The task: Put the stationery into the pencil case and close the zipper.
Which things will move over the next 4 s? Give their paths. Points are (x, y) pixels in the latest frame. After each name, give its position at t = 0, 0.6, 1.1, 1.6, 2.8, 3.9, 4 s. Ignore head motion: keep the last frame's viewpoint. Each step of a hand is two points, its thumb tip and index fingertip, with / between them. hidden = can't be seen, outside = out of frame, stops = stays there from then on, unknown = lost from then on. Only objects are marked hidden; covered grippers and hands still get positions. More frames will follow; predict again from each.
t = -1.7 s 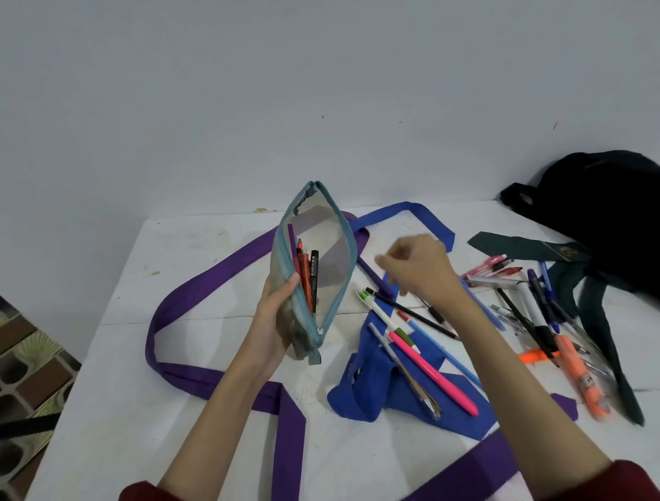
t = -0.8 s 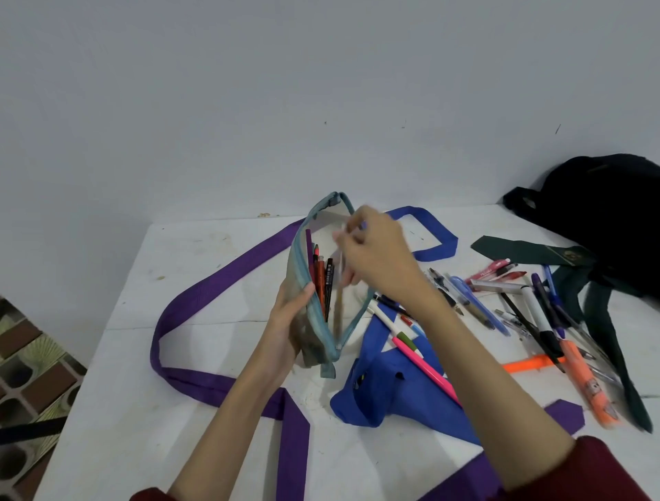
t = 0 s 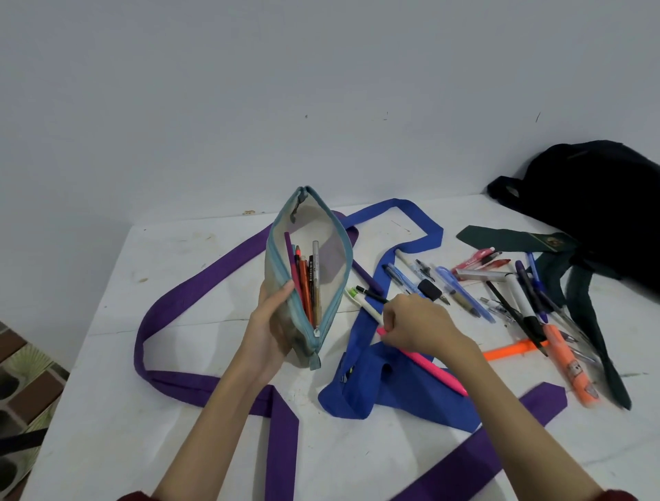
silver pen with brown grip: (317, 279) (316, 280) (315, 281) (317, 262) (317, 272) stops
pink highlighter: (424, 363) (323, 253) (285, 285) (290, 264) (285, 265) stops
white and green pen: (368, 309) (368, 309) (368, 309) (368, 309) (295, 267) stops
black pencil: (371, 294) (371, 294) (371, 294) (371, 294) (371, 294) (313, 263) (308, 269)
left hand: (296, 287)/(299, 266) (301, 290)/(300, 261) (293, 275)/(302, 259) (314, 286)/(316, 279) (313, 282)/(313, 257) (310, 282)/(307, 261) (309, 281)/(309, 263)
right hand: (386, 330)/(391, 327) (337, 209)/(342, 199) (336, 252)/(344, 260) (367, 212)/(354, 246) (369, 213)/(369, 223) (310, 239)/(319, 245) (334, 213)/(337, 223)

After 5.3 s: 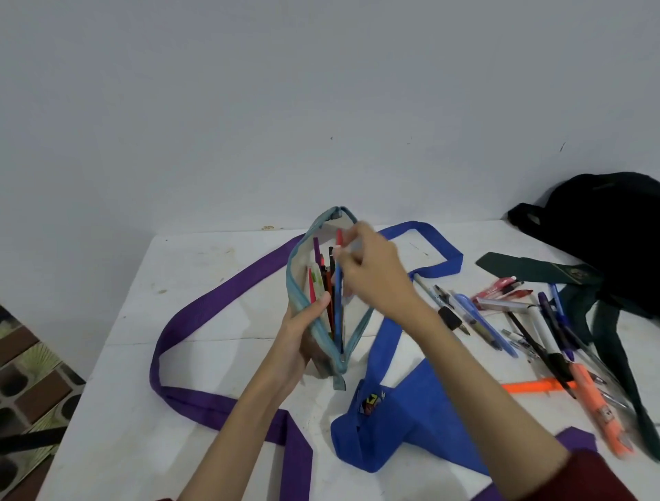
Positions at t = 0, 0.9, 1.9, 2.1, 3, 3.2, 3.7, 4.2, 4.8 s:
translucent pencil case with teal zipper: (330, 294) (309, 285) (378, 274) (367, 269) (362, 273) (362, 272) (363, 273) (378, 275) (377, 280)
silver pen with brown grip: hidden (317, 286) (391, 269) (383, 263) hidden hidden hidden hidden hidden
pink highlighter: (311, 289) (287, 284) hidden hidden hidden hidden hidden hidden hidden
white and green pen: (319, 287) (293, 283) (366, 271) (361, 271) (352, 265) (351, 266) (353, 268) (368, 274) (365, 274)
blue pencil with red end: (339, 287) (309, 289) (373, 271) (366, 269) (360, 270) (360, 273) (362, 276) (375, 283) (375, 285)
dark purple pen: hidden (396, 218) (362, 263) (356, 262) (346, 260) (345, 260) (348, 259) (364, 262) hidden
light blue pen: (436, 320) (436, 320) (436, 320) (420, 303) (396, 254) (395, 241) (345, 266) (360, 271) (358, 270)
clear pen with black cap: (431, 323) (431, 323) (431, 323) (412, 299) (370, 265) (368, 265) (372, 265) (386, 269) (384, 273)
small black eraser: (450, 318) hidden hidden hidden hidden hidden hidden (441, 316) (387, 233)
left hand: (336, 299)/(329, 284) (309, 285)/(304, 278) (376, 280)/(378, 276) (369, 282)/(373, 271) (366, 283)/(359, 263) (364, 282)/(356, 264) (365, 286)/(365, 275) (376, 290)/(376, 280) (382, 292)/(371, 280)
right hand: (335, 246)/(341, 246) (382, 226)/(391, 228) (431, 297)/(436, 302) (413, 306)/(425, 300) (376, 229)/(389, 250) (385, 200)/(398, 227) (395, 221)/(388, 244) (438, 313)/(442, 315) (409, 230)/(398, 218)

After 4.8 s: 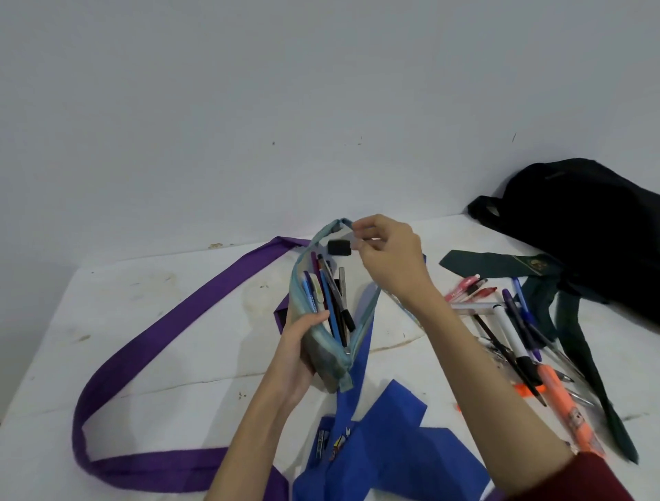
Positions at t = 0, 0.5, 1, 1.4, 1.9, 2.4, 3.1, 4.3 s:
translucent pencil case with teal zipper: (332, 302) (329, 303) (326, 299) (328, 301) (333, 291) (357, 291) (356, 293) (382, 307)
white and green pen: (319, 296) (313, 298) (308, 295) (313, 293) (320, 291) (343, 289) hidden hidden
light blue pen: (308, 294) (303, 296) (298, 293) (301, 292) (310, 289) (334, 286) (331, 287) (358, 301)
clear pen with black cap: (338, 295) (331, 297) (328, 296) (333, 297) (340, 298) (363, 304) (362, 305) hidden
small black eraser: (339, 248) (328, 256) (322, 252) (326, 253) (348, 281) (367, 287) (366, 288) (400, 302)
slim white pen: (397, 302) (398, 303) (401, 264) (327, 274) (333, 297) (356, 298) hidden hidden
clear pen with tan grip: (441, 334) (441, 334) (441, 334) (441, 334) (441, 334) (445, 258) (349, 295) hidden
periwinkle blue pen: (454, 335) (454, 335) (454, 335) (454, 335) (454, 335) (454, 335) (454, 335) (373, 299)
left hand: (335, 319)/(328, 300) (326, 318)/(326, 303) (321, 315)/(320, 299) (325, 315)/(325, 292) (334, 316)/(335, 298) (356, 309)/(359, 294) (349, 307)/(351, 292) (379, 322)/(381, 300)
right hand: (362, 243)/(349, 231) (407, 311)/(410, 306) (404, 261)/(396, 258) (333, 283)/(332, 285) (427, 292)/(427, 298) (442, 253)/(441, 257) (439, 271)/(436, 278) (462, 249)/(455, 261)

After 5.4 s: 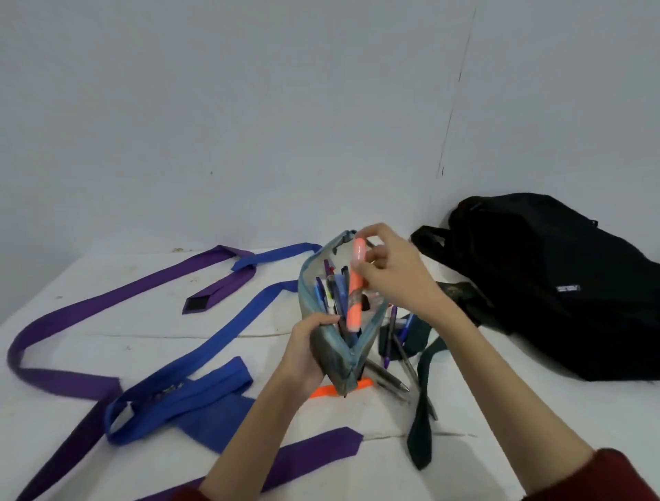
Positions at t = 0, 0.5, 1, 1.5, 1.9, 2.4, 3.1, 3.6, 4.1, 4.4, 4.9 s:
translucent pencil case with teal zipper: (341, 310) (307, 313) (314, 305) (345, 302) (310, 291) (308, 292) (306, 290) (302, 292) (281, 288) (285, 290) (296, 291)
small black eraser: hidden (322, 306) (327, 299) (323, 291) (321, 285) (320, 287) (327, 273) (331, 263) hidden hidden hidden
chunky peach highlighter: (356, 284) (297, 316) (306, 306) (338, 295) (298, 285) (295, 287) (296, 283) (290, 284) (268, 285) (273, 286) (286, 285)
white marker with black cap: (365, 346) (365, 346) (383, 285) (355, 291) (309, 289) (307, 290) (307, 287) (301, 285) (279, 284) (283, 285) (298, 286)
black pencil with reddish end: (353, 363) (353, 363) (353, 363) (353, 363) (353, 363) (377, 265) (311, 264) (307, 276) (284, 277) (289, 276) hidden
gray retractable pen: (386, 375) (386, 375) (386, 375) (386, 375) (386, 375) (386, 375) (386, 375) (386, 375) (386, 375) (364, 359) (310, 274)
left hand: (344, 323)/(350, 318) (308, 324)/(307, 319) (313, 313)/(311, 307) (349, 313)/(342, 308) (312, 298)/(310, 302) (307, 302)/(311, 303) (309, 302)/(310, 304) (302, 302)/(302, 301) (279, 298)/(282, 297) (286, 300)/(287, 298) (299, 302)/(300, 303)
right hand: (353, 258)/(354, 240) (385, 274)/(386, 285) (376, 271)/(384, 287) (342, 268)/(349, 234) (352, 298)/(366, 313) (376, 236)/(373, 251) (311, 264)/(314, 265) (323, 263)/(319, 261) (341, 355)/(354, 346) (334, 345)/(335, 340) (299, 264)/(308, 248)

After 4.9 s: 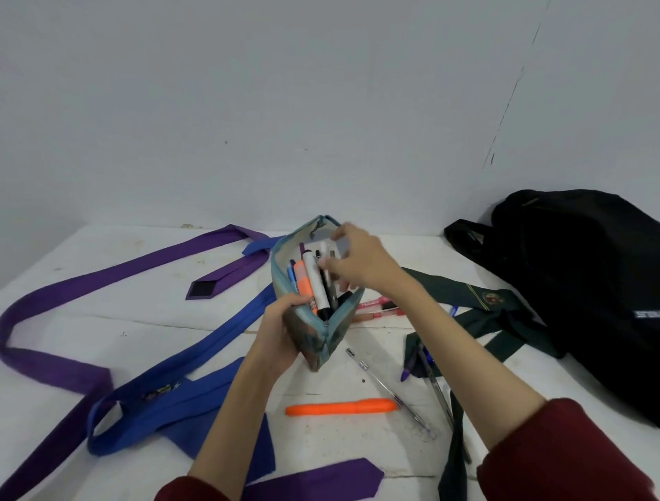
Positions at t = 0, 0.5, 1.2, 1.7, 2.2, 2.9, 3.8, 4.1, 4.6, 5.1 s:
translucent pencil case with teal zipper: (315, 289) (292, 282) (301, 286) (308, 290) (307, 294) (321, 295) (309, 288) (329, 295) (337, 298) (288, 285)
chunky peach highlighter: (304, 283) (277, 279) (287, 280) (295, 281) (296, 279) (314, 287) (296, 283) (319, 285) (327, 283) (276, 280)
white marker with black cap: (317, 284) (289, 278) (299, 280) (308, 284) (316, 287) (328, 291) (308, 282) (333, 292) (343, 299) (289, 278)
gray retractable pen: (332, 271) (305, 271) (311, 268) hidden hidden hidden hidden hidden hidden hidden
slim neon orange highlighter: (341, 408) (341, 408) (333, 234) (316, 256) (314, 275) (303, 292) (285, 289) (308, 291) (317, 292) (264, 282)
clear ballpoint pen: (392, 395) (392, 395) (392, 395) (392, 395) (392, 395) (392, 395) (374, 227) (336, 263) (333, 285) hidden
left hand: (317, 305)/(318, 302) (289, 292)/(289, 292) (302, 296)/(300, 298) (308, 300)/(305, 305) (310, 299)/(308, 305) (321, 304)/(323, 304) (307, 300)/(301, 298) (326, 308)/(324, 305) (337, 311)/(338, 300) (285, 291)/(287, 284)
right hand: (320, 258)/(331, 239) (344, 353)/(361, 352) (328, 231)/(335, 224) (306, 258)/(328, 266) (307, 285)/(327, 286) (315, 260)/(330, 275) (392, 195)/(392, 207) (336, 233)/(339, 249) (318, 259)/(336, 271) (356, 301)/(358, 294)

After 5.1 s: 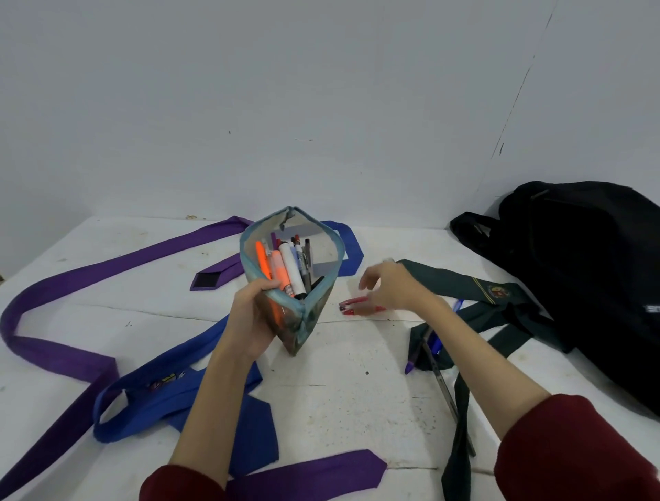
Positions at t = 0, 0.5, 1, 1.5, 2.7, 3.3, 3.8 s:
translucent pencil case with teal zipper: (292, 277) (297, 279) (309, 280) (307, 279) (306, 278) (313, 284) (306, 281)
chunky peach highlighter: (279, 272) (286, 274) (299, 273) (292, 271) (291, 272) (300, 273) (293, 272)
white marker with black cap: (293, 270) (298, 271) (313, 272) (306, 270) (304, 270) (313, 273) (305, 271)
slim neon orange highlighter: (267, 274) (272, 275) (286, 273) (280, 275) (278, 273) (286, 276) (278, 276)
pink pen: (356, 301) (355, 288) (320, 235) (284, 263) (307, 259) (302, 269) (311, 261)
clear pen with black grip: (380, 301) (380, 301) (380, 301) (380, 301) (355, 208) hidden hidden
red pen: (363, 311) (363, 311) (363, 311) (363, 311) (363, 311) (363, 311) (376, 291)
left hand: (288, 282)/(290, 276) (290, 287)/(293, 279) (309, 290)/(312, 281) (298, 285)/(303, 272) (297, 284)/(299, 275) (307, 287)/(310, 278) (297, 284)/(300, 281)
right hand: (360, 293)/(362, 287) (361, 288)/(360, 285) (327, 216)/(330, 219) (365, 218)/(364, 229) (357, 183)/(356, 199) (377, 216)/(378, 228) (374, 292)/(380, 292)

